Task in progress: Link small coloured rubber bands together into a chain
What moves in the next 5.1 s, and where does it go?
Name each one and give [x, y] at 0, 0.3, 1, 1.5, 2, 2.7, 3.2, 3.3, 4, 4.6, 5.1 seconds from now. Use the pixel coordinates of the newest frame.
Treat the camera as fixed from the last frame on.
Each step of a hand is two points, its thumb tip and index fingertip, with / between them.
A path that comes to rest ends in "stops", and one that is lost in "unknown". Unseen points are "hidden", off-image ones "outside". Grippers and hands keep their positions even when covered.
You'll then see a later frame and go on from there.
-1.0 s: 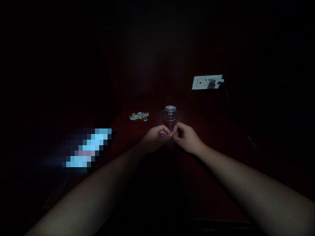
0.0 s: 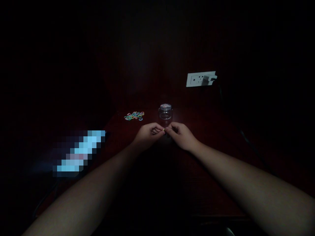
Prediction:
left hand: [166, 133]/[165, 132] [166, 135]/[164, 133] [167, 135]/[163, 133] [168, 136]/[164, 133] [165, 132]/[163, 132] [160, 128]/[159, 128] [165, 132]/[165, 131] [165, 132]/[165, 131] [164, 131]/[165, 130] [165, 131]/[163, 131] [167, 135]/[164, 133]

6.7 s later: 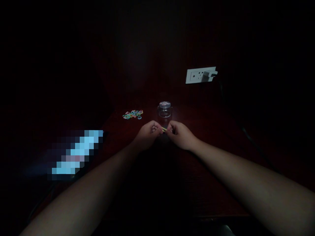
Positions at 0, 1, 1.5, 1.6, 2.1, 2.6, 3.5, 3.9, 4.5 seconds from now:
left hand: [162, 129]/[162, 130] [164, 129]/[162, 130] [166, 132]/[165, 133] [166, 131]/[165, 133] [164, 128]/[163, 129] [165, 130]/[164, 131] [165, 131]/[163, 130] [168, 135]/[163, 132] [166, 132]/[164, 130]

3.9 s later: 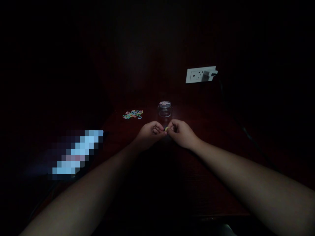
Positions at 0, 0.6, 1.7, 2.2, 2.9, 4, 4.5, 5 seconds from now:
left hand: [168, 134]/[163, 131] [166, 131]/[164, 130] [162, 129]/[162, 130] [165, 129]/[162, 129] [165, 130]/[162, 131] [164, 131]/[162, 133] [160, 127]/[159, 129] [164, 130]/[162, 131]

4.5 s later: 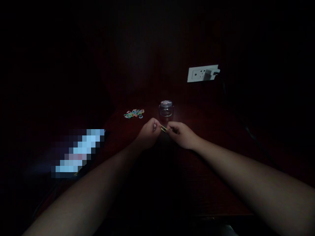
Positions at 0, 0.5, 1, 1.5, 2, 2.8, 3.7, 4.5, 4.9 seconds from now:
yellow rubber band: [164, 128] [165, 129] [168, 129] [167, 129] [165, 130] [151, 118] [164, 128] stops
left hand: [161, 126]/[160, 129] [165, 129]/[163, 131] [168, 132]/[165, 132] [167, 130]/[165, 132] [166, 130]/[164, 132] [153, 119]/[152, 122] [165, 130]/[162, 130] [164, 131]/[163, 131] [165, 131]/[166, 128]

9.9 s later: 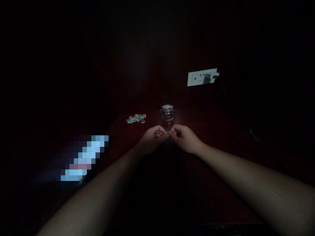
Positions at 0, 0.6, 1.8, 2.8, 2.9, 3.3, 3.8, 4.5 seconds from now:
yellow rubber band: [168, 133] [168, 134] [169, 134] [178, 124] [179, 124] [180, 122] [179, 124] [180, 126]
left hand: [169, 136]/[167, 136] [169, 135]/[165, 137] [170, 135]/[167, 136] [159, 135]/[161, 134] [161, 135]/[163, 133] [168, 142]/[174, 137] [162, 137]/[165, 134] [161, 138]/[163, 136]
right hand: [169, 136]/[172, 137] [170, 133]/[172, 137] [171, 133]/[173, 137] [179, 123]/[181, 126] [180, 123]/[181, 126] [183, 121]/[184, 124] [180, 123]/[181, 126] [181, 126]/[183, 129]

